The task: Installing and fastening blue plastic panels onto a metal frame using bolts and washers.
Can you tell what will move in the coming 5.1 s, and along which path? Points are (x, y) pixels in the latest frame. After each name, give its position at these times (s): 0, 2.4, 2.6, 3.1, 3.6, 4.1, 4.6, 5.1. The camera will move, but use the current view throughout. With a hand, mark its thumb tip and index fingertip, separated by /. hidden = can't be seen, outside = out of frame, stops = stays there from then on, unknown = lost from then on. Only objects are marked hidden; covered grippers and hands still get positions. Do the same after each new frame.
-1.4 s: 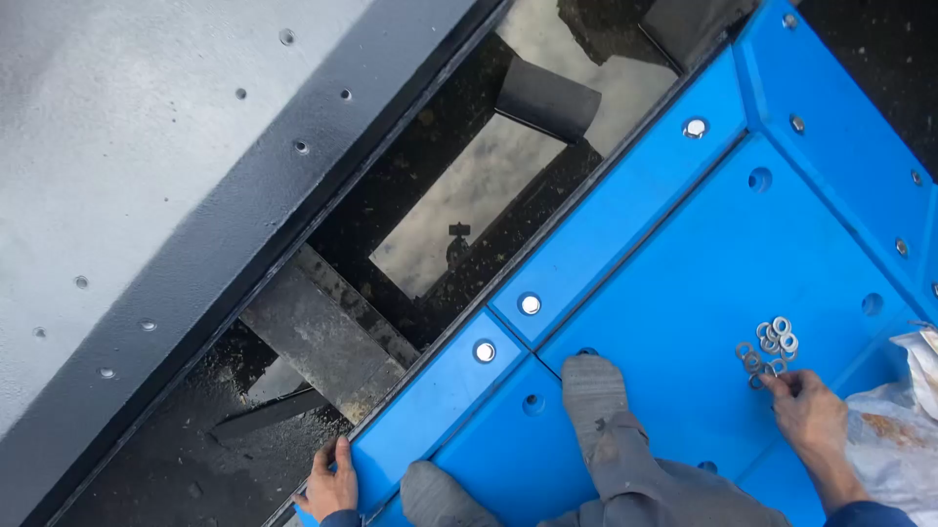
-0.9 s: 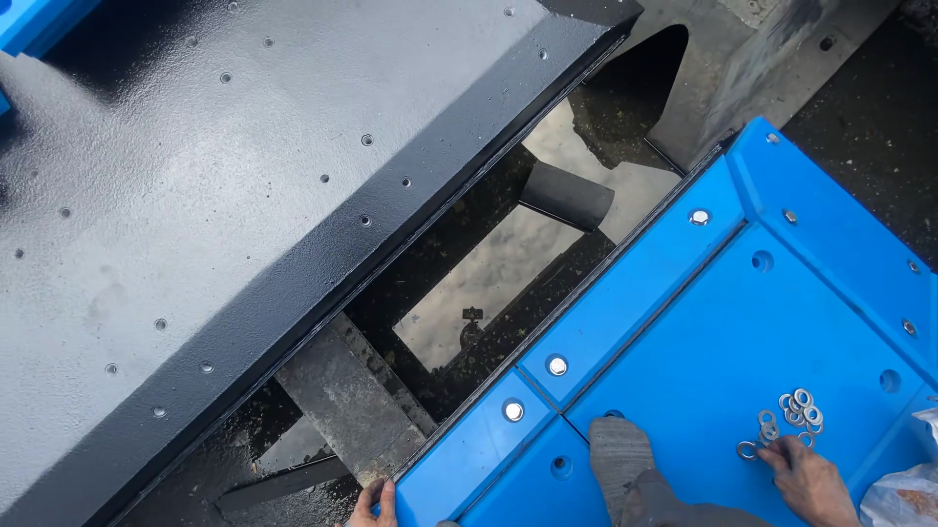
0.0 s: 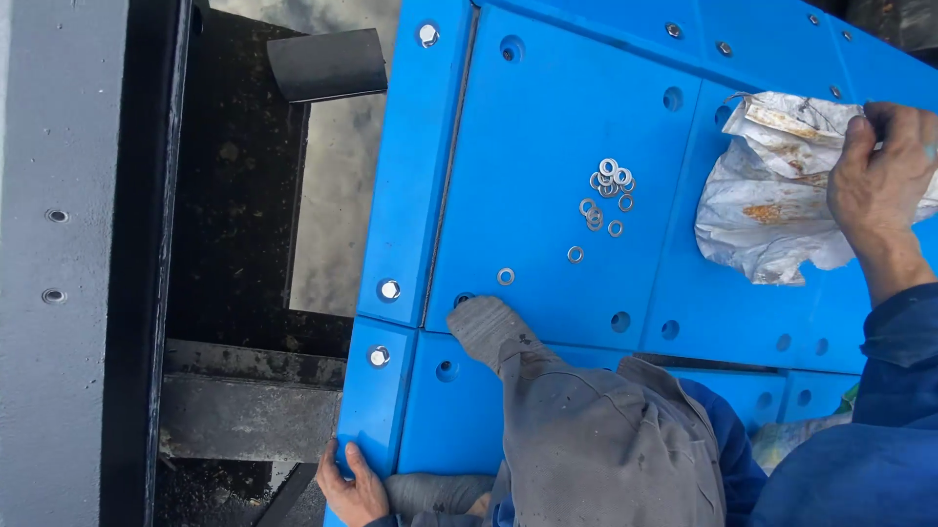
white woven sack of bolts: (784, 187) (697, 221) (697, 221) (697, 221) hidden hidden hidden hidden
steel hex bolt: hidden (742, 244) (671, 252) (523, 270) (407, 394) (346, 451) outside outside
steel washer: (506, 277) (506, 277) (506, 277) (505, 278) (398, 406) (354, 447) (335, 515) (345, 526)
left hand: (351, 445)/(330, 444) (338, 427)/(330, 423) (339, 421)/(329, 416) (372, 424)/(369, 413) (387, 421)/(400, 396) (363, 449)/(366, 428) (347, 502)/(347, 487) outside/(352, 522)
right hand: (865, 145)/(873, 133) (712, 235)/(708, 233) (536, 285)/(531, 257) (506, 289)/(517, 277) (408, 405)/(397, 397) (361, 468)/(337, 451) outside outside/(346, 516)

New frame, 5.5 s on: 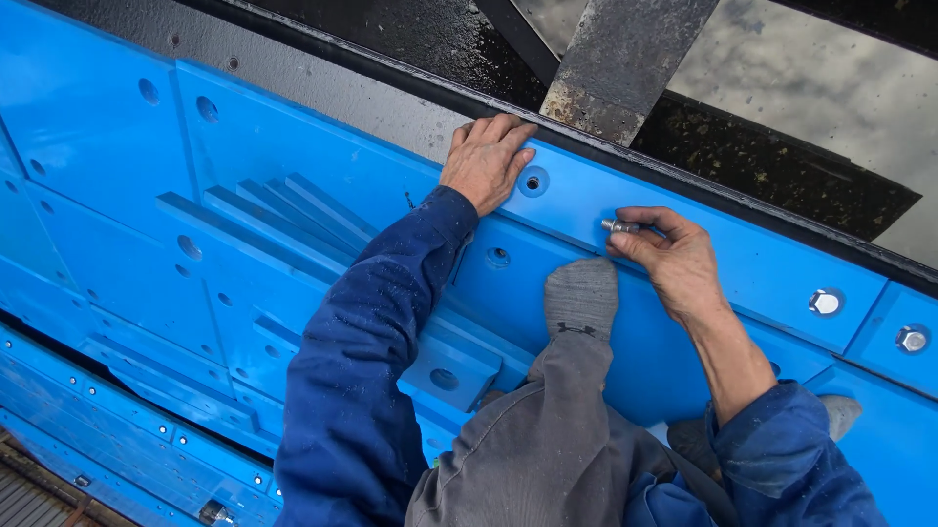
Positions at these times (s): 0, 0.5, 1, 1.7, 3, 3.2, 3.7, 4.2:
steel hex bolt: (621, 227) (537, 179) (586, 148) (722, 125) (565, 153) (554, 156) (517, 163) (518, 172)
steel washer: (614, 227) (538, 185) (585, 151) (704, 131) (573, 168) (563, 173) hidden hidden
long blue edge panel: (682, 227) (676, 240) (697, 245) (702, 249) (694, 236) (693, 231) (678, 231) (678, 231)
left hand: (531, 153)/(532, 128) (528, 148)/(528, 131) (534, 142)/(531, 128) (548, 129)/(546, 123) (522, 150)/(543, 133) stops
right hand: (618, 237)/(621, 214) (536, 196)/(537, 171) (593, 153)/(599, 129) (734, 128)/(735, 109) (567, 170)/(572, 144) (559, 172)/(563, 145) (519, 185)/(516, 165) (523, 185)/(520, 165)

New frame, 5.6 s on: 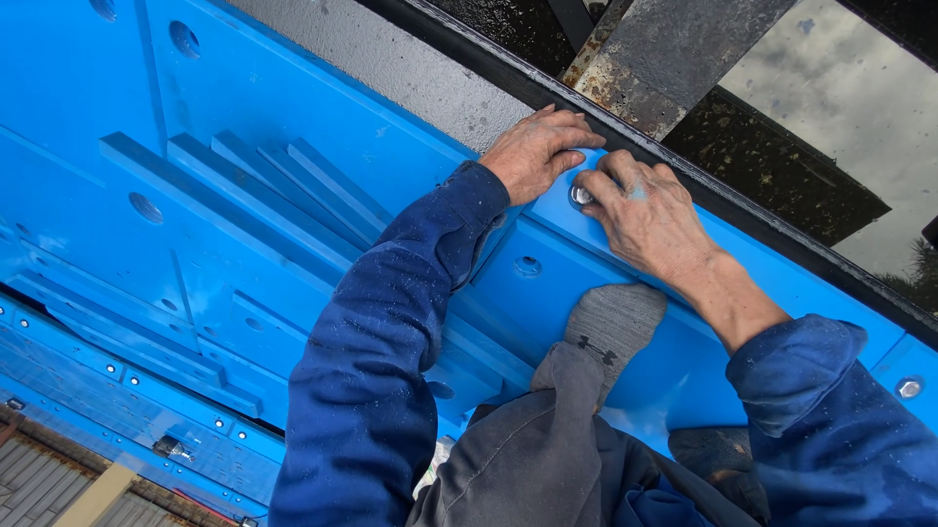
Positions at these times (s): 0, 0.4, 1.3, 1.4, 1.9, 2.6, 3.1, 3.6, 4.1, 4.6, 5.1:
stack of narrow blue panels: (249, 220) (249, 220) (249, 220) (249, 220) (249, 220) (319, 243) (212, 188) (175, 148) (144, 140) (144, 140) hidden
blue panel with black scribble: (308, 117) (308, 117) (308, 117) (308, 117) (308, 117) (308, 117) (351, 135) (344, 113) (332, 125) (328, 118) (328, 118)
left hand: (583, 159)/(600, 140) (581, 162)/(599, 142) (583, 162)/(594, 134) (579, 169)/(584, 133) (362, 424)/(340, 411) (454, 381)/(496, 357) (381, 347)/(437, 300) (344, 312)/(389, 296) (495, 268)/(490, 236) (627, 246)/(618, 188) (633, 252)/(628, 193)
right hand: (584, 212)/(588, 193) (581, 211)/(585, 191) (580, 208)/(604, 194) (580, 209)/(605, 193) (596, 207)/(613, 191) (465, 411)/(449, 317) (386, 352)/(369, 278) (679, 288)/(703, 224) (791, 264)/(820, 223) outside outside

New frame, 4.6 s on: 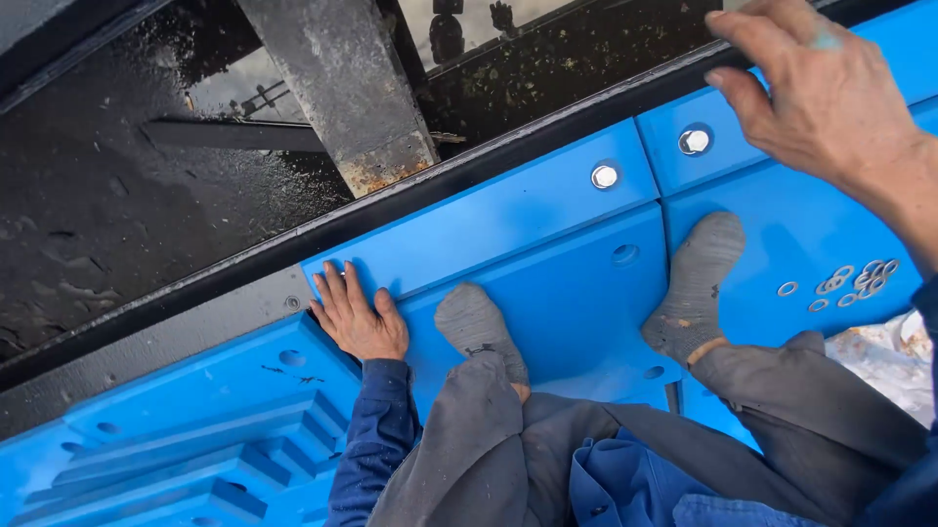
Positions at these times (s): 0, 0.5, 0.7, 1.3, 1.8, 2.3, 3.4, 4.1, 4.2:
white woven sack of bolts: (887, 359) (887, 359) (887, 359) (887, 359) (887, 359) (840, 418) (788, 376) stops
left hand: (382, 290)/(348, 264) (397, 286)/(360, 258) (398, 288)/(361, 261) (504, 210)/(473, 167) outside outside outside outside outside
right hand: (718, 85)/(718, 23) (924, 322)/outside (822, 328)/(851, 296) (880, 287)/(916, 271) (876, 303)/(912, 291) (874, 370)/(893, 374) (810, 311)/(838, 324) (928, 290)/outside (926, 288)/(933, 280)

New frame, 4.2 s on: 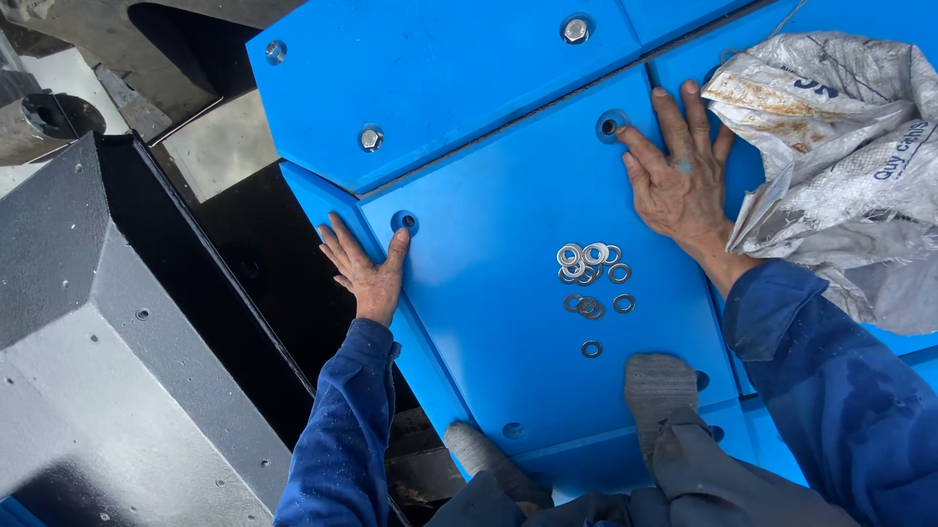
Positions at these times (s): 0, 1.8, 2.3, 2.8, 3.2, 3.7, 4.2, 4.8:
large square blue panel: (557, 278) (557, 282) (557, 338) (557, 338) (557, 338) (557, 338) (557, 338) (543, 296)
left hand: (408, 238)/(332, 222) (402, 253)/(334, 233) (435, 293)/(432, 282) (447, 336)/(417, 316) (436, 345)/(424, 323) (457, 416)/(418, 360) (476, 388)/(417, 325) (473, 380)/(416, 318)
right hand: (621, 162)/(616, 139) (660, 155)/(657, 129) unknown

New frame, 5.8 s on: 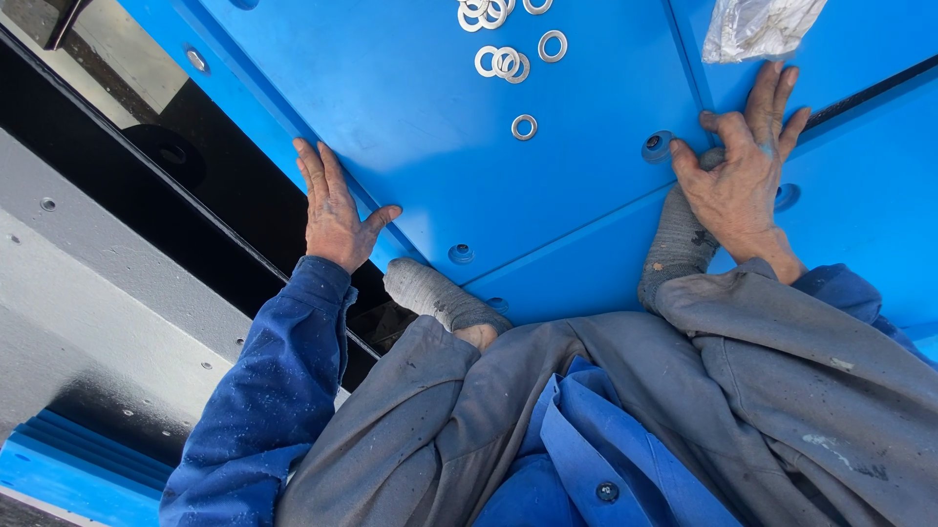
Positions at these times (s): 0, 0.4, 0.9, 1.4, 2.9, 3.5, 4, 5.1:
large square blue panel: (462, 91) (505, 131) (517, 130) (522, 133) (470, 35) (485, 32) (489, 41) (468, 25)
left hand: (401, 216)/(317, 146) (398, 212)/(316, 148) (398, 198)/(325, 143) (400, 200)/(325, 144) (289, 37)/(207, 38) (251, 21)/(214, 23) (262, 15)/(218, 23) (469, 104)/outside
right hand: (676, 151)/(700, 143) (688, 154)/(711, 134) (710, 155)/(724, 139) (715, 157)/(726, 139) (672, 153)/(706, 123) (700, 182)/(734, 168) (706, 184)/(741, 172) (596, 193)/(609, 118)

